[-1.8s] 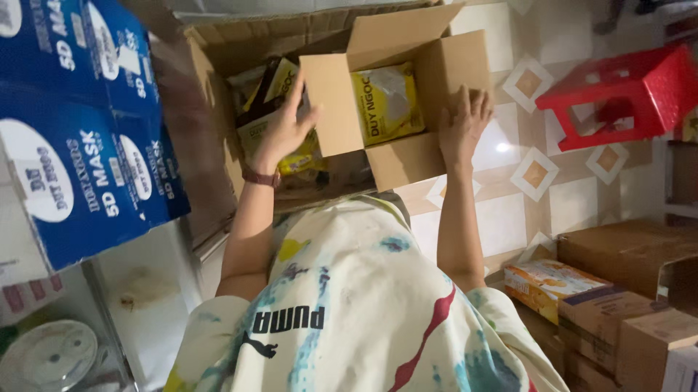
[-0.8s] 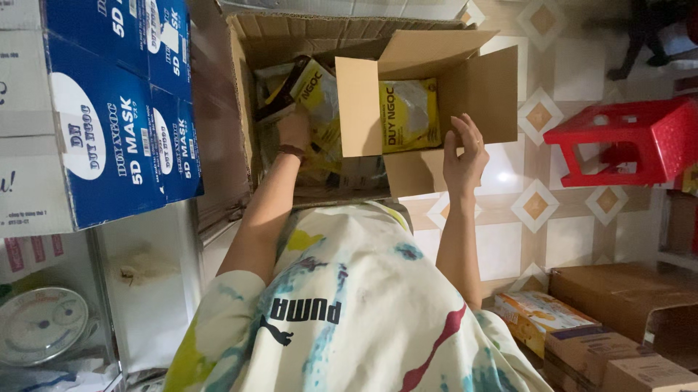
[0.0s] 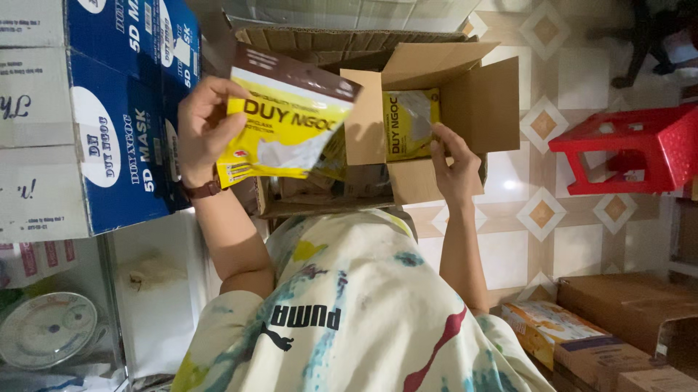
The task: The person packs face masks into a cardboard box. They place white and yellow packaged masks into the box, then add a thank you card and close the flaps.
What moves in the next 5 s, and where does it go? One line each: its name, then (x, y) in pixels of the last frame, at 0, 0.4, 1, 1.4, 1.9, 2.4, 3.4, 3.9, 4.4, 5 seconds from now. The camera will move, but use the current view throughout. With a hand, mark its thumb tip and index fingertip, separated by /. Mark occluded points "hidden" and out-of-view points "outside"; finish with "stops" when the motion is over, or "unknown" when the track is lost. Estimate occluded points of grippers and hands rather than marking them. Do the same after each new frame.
yellow and white mask packet: (287, 118) (367, 161) (432, 113) (439, 117) (490, 100) (417, 113) (403, 123) stops
yellow and white mask packet: (327, 102) (327, 102) (327, 102) (327, 102) (327, 102) (327, 102) (327, 102) (310, 108) (311, 111) (308, 101)
left hand: (248, 117)/(248, 96) (351, 139)/(359, 118) (394, 144)/(388, 110) (401, 161)/(393, 111) (372, 122)/(369, 92) (359, 130)/(356, 101) (325, 94)/(318, 77) (315, 125)/(310, 120) (305, 122)/(306, 122) (297, 105)/(289, 96)
right hand: (433, 141)/(438, 123) (408, 171)/(423, 148) (467, 137)/(470, 131) (465, 145)/(476, 132) (506, 133)/(522, 124) (451, 124)/(458, 113) (436, 136)/(437, 128) (435, 138)/(431, 133) (438, 139)/(434, 133) (446, 141)/(442, 135)

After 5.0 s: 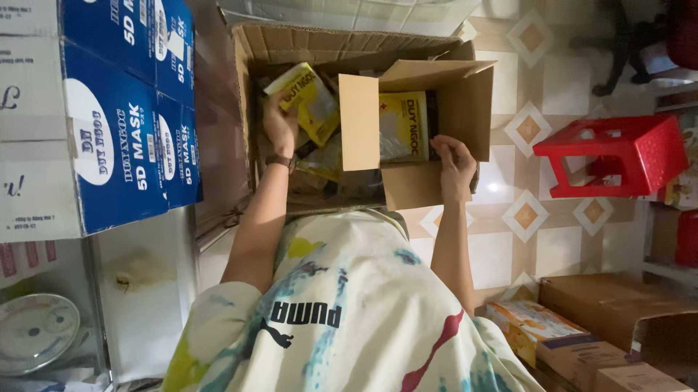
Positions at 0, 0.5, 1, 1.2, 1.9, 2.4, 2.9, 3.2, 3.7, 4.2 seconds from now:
yellow and white mask packet: (305, 102) (276, 73) (381, 79) (423, 99) (449, 128) (421, 124) (411, 125) (412, 133) stops
yellow and white mask packet: hidden (317, 114) (317, 114) (317, 114) (317, 114) (317, 114) (317, 114) (317, 114) (301, 114) (308, 100)
left hand: (294, 105)/(286, 96) (245, 86)/(234, 69) (318, 105)/(309, 87) (367, 127)/(362, 108) (388, 160)/(390, 131) (386, 157)/(386, 128) (387, 155)/(388, 133) (332, 107)/(335, 98) (290, 120)/(292, 118) (307, 113)/(305, 107)
right hand: (443, 145)/(439, 139) (438, 150)/(434, 144) (400, 164)/(400, 140) (428, 148)/(421, 132) (457, 144)/(481, 118) (434, 129)/(448, 108) (417, 143)/(422, 141) (427, 140)/(430, 130) (440, 153)/(434, 147) (435, 158)/(431, 150)

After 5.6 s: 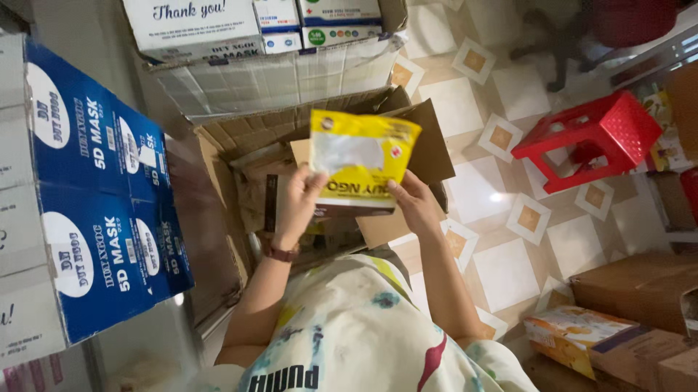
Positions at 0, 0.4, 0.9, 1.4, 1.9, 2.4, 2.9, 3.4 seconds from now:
yellow and white mask packet: (360, 161) (396, 141) (373, 160) (363, 170) stops
left hand: (323, 176)/(324, 178) (319, 175)/(314, 160) (317, 187)/(306, 159) (314, 189)/(305, 158) (317, 189)/(306, 158) (281, 164)/(275, 145) (285, 186)/(278, 191) (290, 202)/(273, 194)
right hand: (392, 182)/(386, 169) (432, 147)/(430, 138) (390, 135)/(376, 131) (377, 142)/(371, 138) (386, 133)/(366, 102) (384, 159)/(377, 130) (392, 191)/(387, 181) (416, 181)/(406, 175)

